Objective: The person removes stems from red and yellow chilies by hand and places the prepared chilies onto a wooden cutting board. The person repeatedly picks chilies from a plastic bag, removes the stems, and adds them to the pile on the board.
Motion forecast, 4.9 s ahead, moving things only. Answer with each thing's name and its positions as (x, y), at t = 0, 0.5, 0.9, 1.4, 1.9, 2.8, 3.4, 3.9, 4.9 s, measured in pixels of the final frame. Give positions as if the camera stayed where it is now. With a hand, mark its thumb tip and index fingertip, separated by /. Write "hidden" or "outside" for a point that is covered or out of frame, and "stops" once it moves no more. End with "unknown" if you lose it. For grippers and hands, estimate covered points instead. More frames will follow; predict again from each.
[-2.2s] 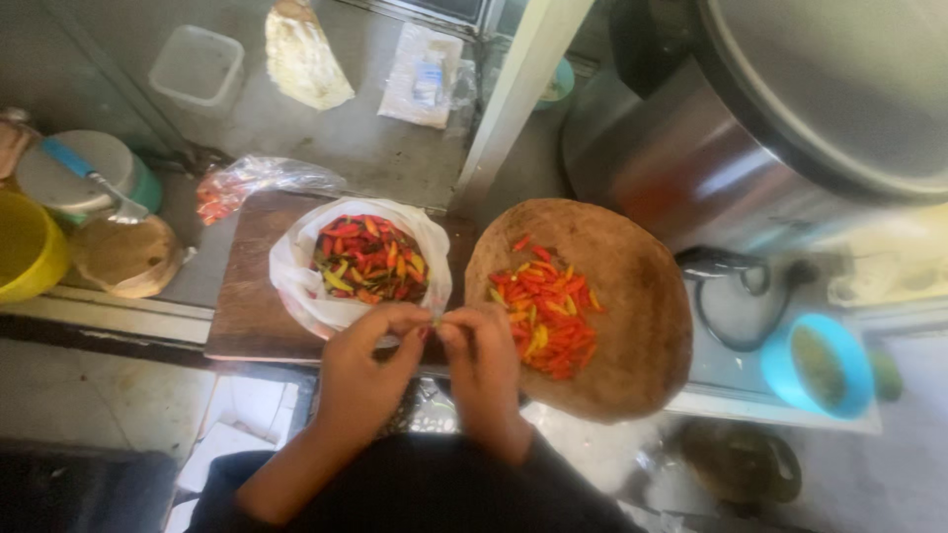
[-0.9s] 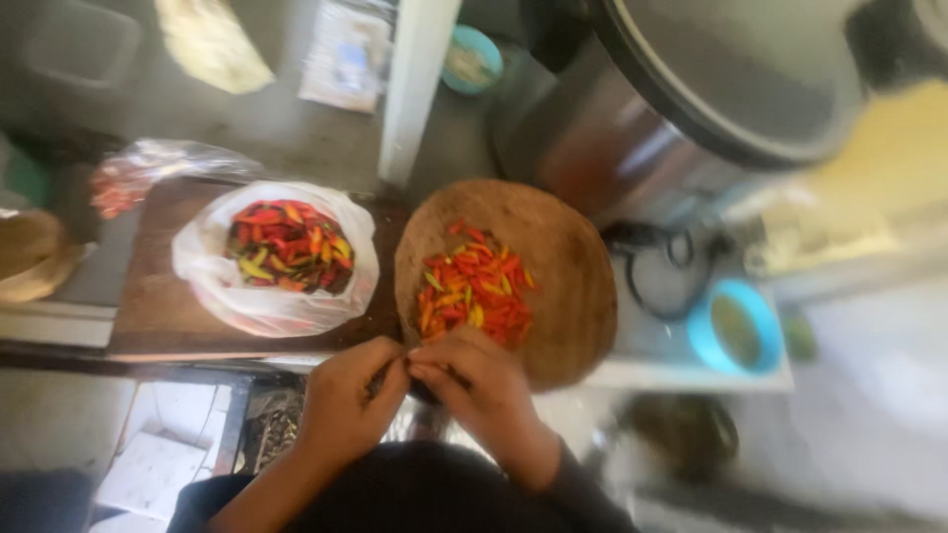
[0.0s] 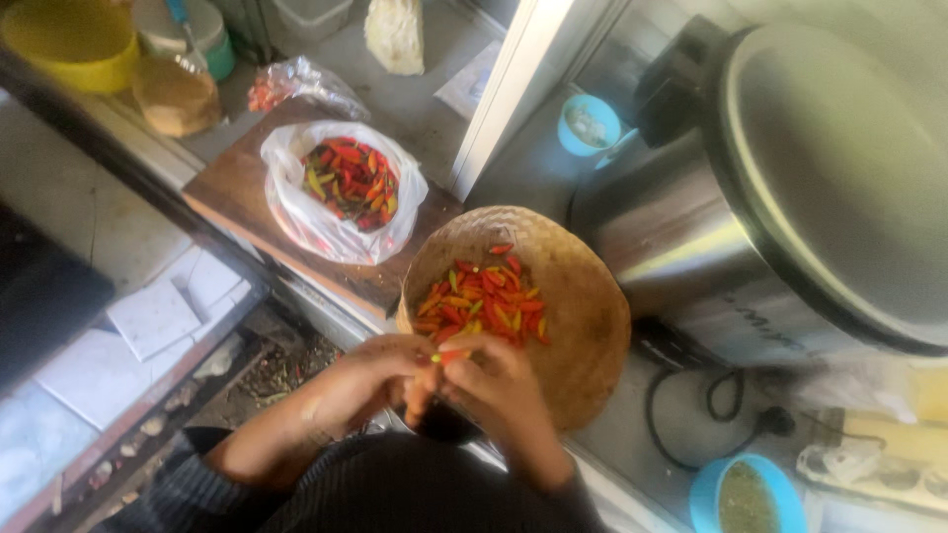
left hand: (433, 365)/(439, 385) (440, 358)/(444, 382) (411, 371)/(432, 371) (358, 157)/(364, 147) (331, 154)/(331, 132) (376, 281)/(385, 277) (372, 296)/(382, 295) (330, 177)/(328, 172) (378, 264)/(378, 282)
right hand: (461, 369)/(451, 354) (476, 361)/(458, 380) (507, 331)/(496, 324) (488, 336)/(482, 315) (439, 303)/(436, 285) (382, 300)/(416, 243) (426, 289)/(415, 293) (484, 307)/(486, 294) (399, 298)/(398, 291)

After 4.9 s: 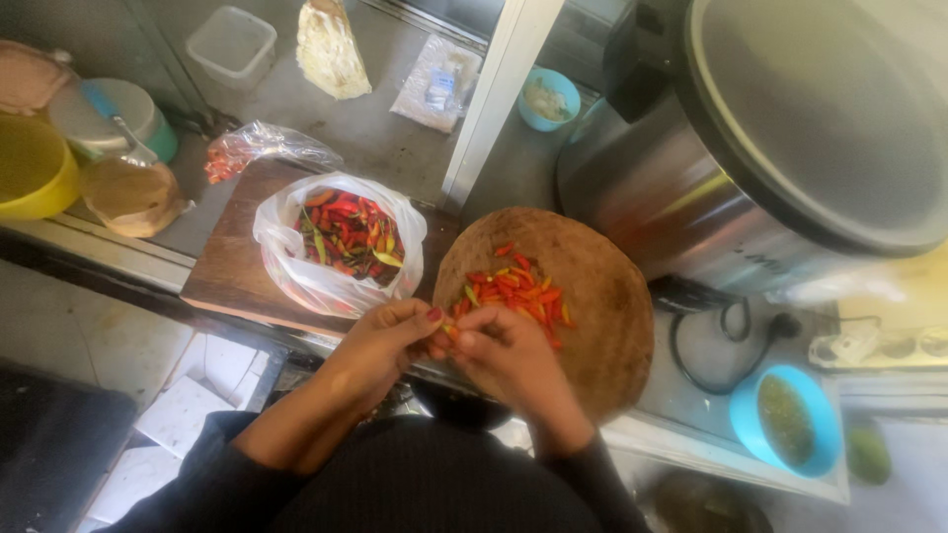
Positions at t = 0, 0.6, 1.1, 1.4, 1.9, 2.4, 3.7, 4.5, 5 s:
left hand: (435, 311)/(441, 329) (439, 344)/(434, 341) (350, 351)/(350, 356) (347, 214)/(350, 211) (450, 316)/(456, 321) (362, 232)/(354, 224) (448, 329)/(454, 338) (361, 245)/(357, 239) (447, 342)/(444, 358)
right hand: (467, 338)/(461, 330) (460, 339)/(461, 323) (545, 315)/(540, 300) (515, 327)/(508, 316) (458, 347)/(465, 319) (504, 343)/(501, 321) (472, 348)/(466, 338) (526, 341)/(520, 320) (464, 343)/(467, 324)

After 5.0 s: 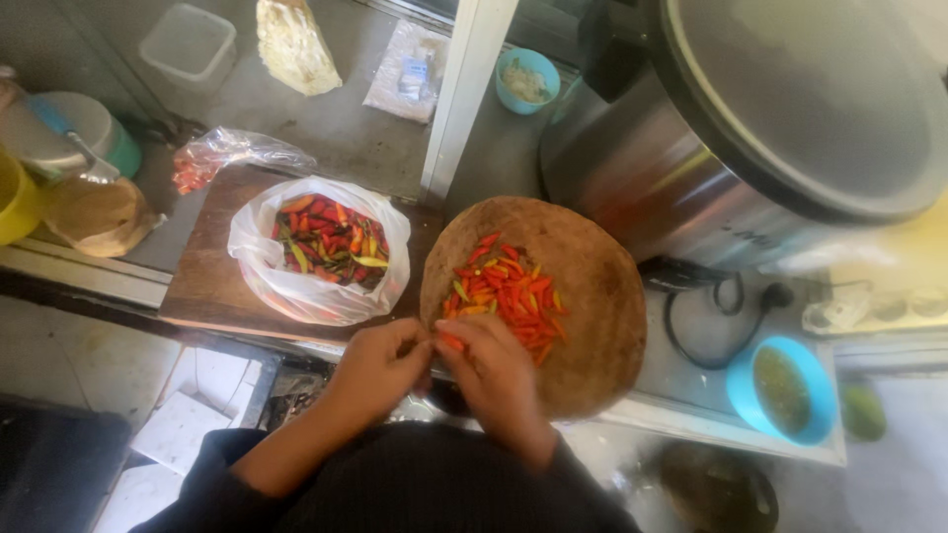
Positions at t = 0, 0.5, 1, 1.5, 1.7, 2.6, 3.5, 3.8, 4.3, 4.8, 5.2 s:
red chili: hidden hidden (323, 222) (429, 332) (430, 347) hidden hidden hidden hidden hidden hidden
red chili: hidden hidden hidden hidden hidden hidden (306, 231) (485, 311) hidden hidden hidden
red chili: hidden hidden hidden hidden hidden hidden hidden hidden hidden (384, 270) (454, 337)
left hand: (429, 346)/(428, 361) (318, 231)/(322, 232) (322, 233)/(307, 220) (402, 341)/(408, 345) (406, 356)/(412, 371) (316, 245)/(328, 232) (316, 230)/(308, 232) (466, 317)/(469, 307) (322, 255)/(320, 235) (372, 273)/(377, 254) (439, 335)/(440, 310)
right hand: (446, 346)/(448, 325) (515, 333)/(506, 318) (512, 342)/(506, 326) (434, 347)/(432, 324) (455, 329)/(439, 336) (511, 333)/(502, 318) (515, 334)/(508, 317) (496, 332)/(493, 311) (534, 325)/(530, 306) (509, 336)/(505, 320) (459, 341)/(461, 317)

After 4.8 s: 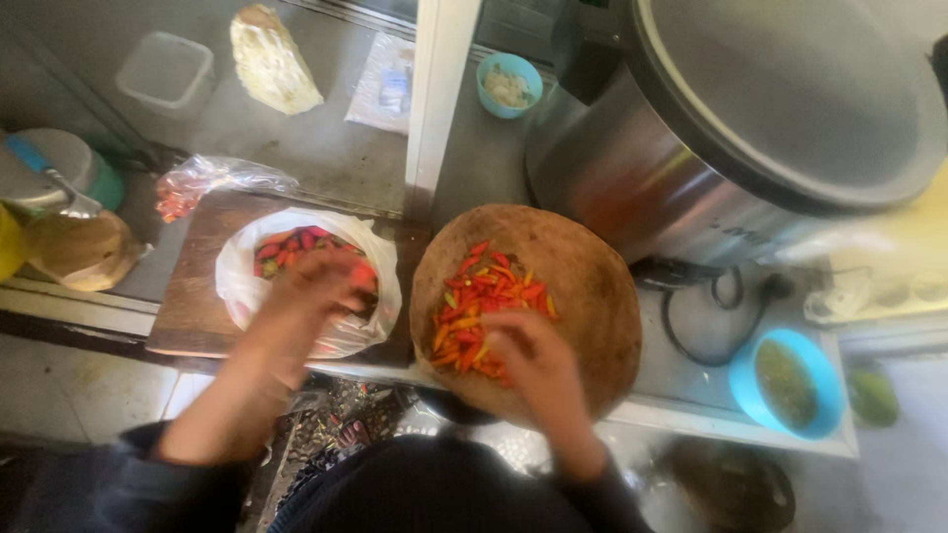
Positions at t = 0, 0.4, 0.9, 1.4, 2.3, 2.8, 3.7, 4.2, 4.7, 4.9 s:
red chili: (360, 275) (435, 341) (459, 377) hidden hidden hidden hidden hidden hidden hidden
yellowish chili: hidden hidden hidden hidden hidden (261, 273) (412, 409) hidden hidden hidden
long red chili: hidden hidden hidden hidden hidden hidden hidden hidden (419, 313) (445, 332)
left hand: (347, 280)/(352, 259) (418, 340)/(418, 314) (430, 371)/(437, 381) (267, 402)/(264, 392) (297, 343)/(236, 283) (284, 353)/(239, 278) (382, 399)/(390, 436) (283, 274)/(282, 272) (400, 309)/(402, 301) (431, 339)/(435, 334)
right hand: (493, 336)/(488, 320) (440, 345)/(442, 320) (465, 391)/(459, 378) (489, 335)/(491, 305) (341, 197)/(336, 172) (276, 267)/(266, 259) (425, 403)/(418, 398) (515, 324)/(500, 306) (466, 351)/(457, 330) (451, 346)/(448, 327)

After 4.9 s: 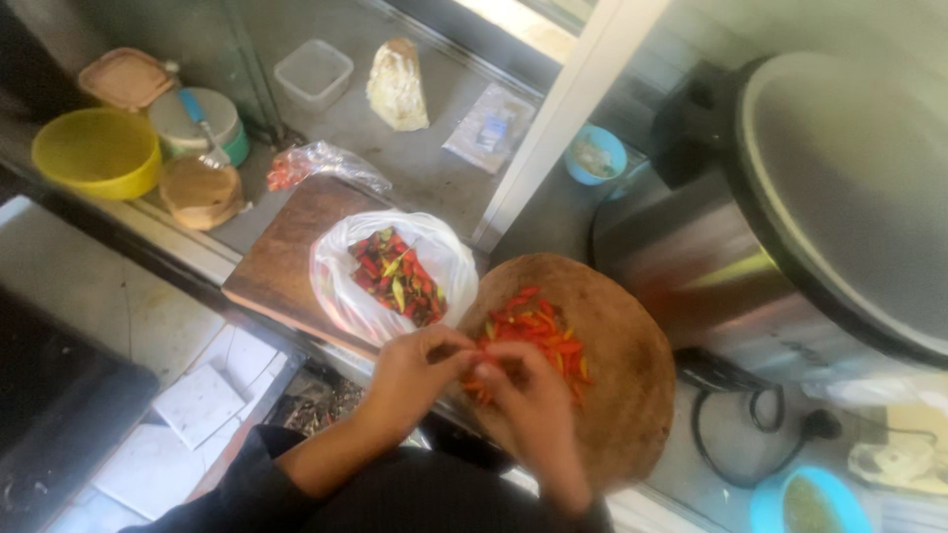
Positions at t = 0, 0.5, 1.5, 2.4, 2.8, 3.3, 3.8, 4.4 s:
left hand: (469, 359)/(472, 357) (420, 402)/(410, 414) (447, 338)/(437, 362) (439, 326)/(444, 327) (414, 273)/(408, 270) (406, 270)/(404, 267) (467, 381)/(479, 344) (425, 393)/(411, 385)
right hand: (485, 371)/(487, 354) (551, 371)/(545, 355) (480, 351)/(475, 339) (490, 370)/(491, 343) (548, 367)/(551, 337) (527, 371)/(526, 351) (476, 382)/(475, 371) (547, 365)/(547, 350)

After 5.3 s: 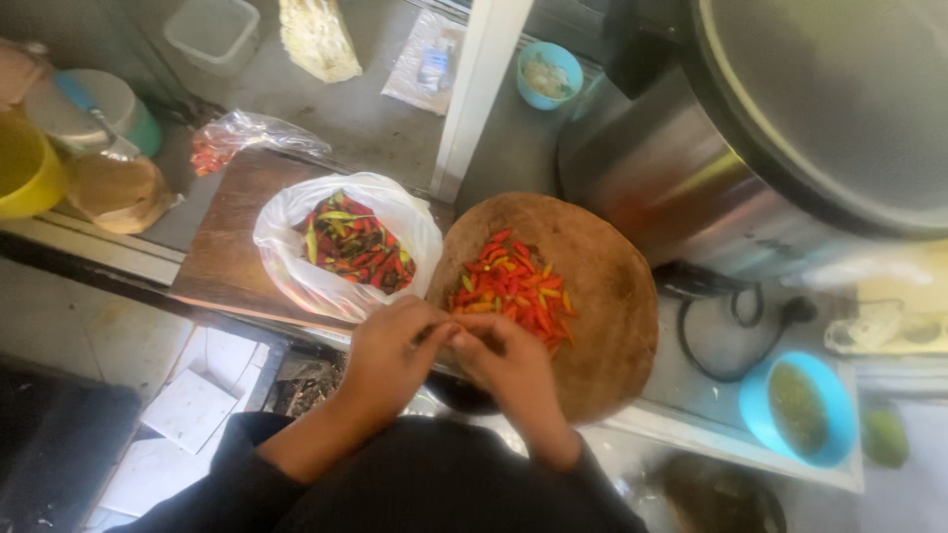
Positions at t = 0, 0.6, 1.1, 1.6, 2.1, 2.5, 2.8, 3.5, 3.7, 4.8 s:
white plastic bag of chilies: (348, 246) (348, 246) (348, 246) (348, 246) (348, 246) (348, 246) (348, 246) (358, 242) (356, 258) (317, 277)
red chili: (452, 324) (527, 327) hidden hidden hidden hidden hidden hidden hidden hidden
red chili: hidden hidden hidden (420, 298) (411, 351) (407, 354) hidden hidden hidden hidden
left hand: (449, 331)/(445, 327) (357, 268)/(349, 271) (346, 229)/(343, 233) (413, 305)/(414, 292) (388, 356)/(401, 354) (388, 361)/(403, 377) (353, 418)/(365, 376) (325, 198)/(320, 186) (308, 191)/(323, 194) (310, 268)/(306, 248)
right hand: (461, 336)/(454, 325) (510, 329)/(508, 301) (508, 338)/(508, 311) (435, 344)/(438, 305) (407, 363)/(408, 344) (425, 352)/(406, 361) (508, 332)/(509, 309) (376, 241)/(371, 198) (389, 215)/(394, 197) (364, 247)/(363, 234)

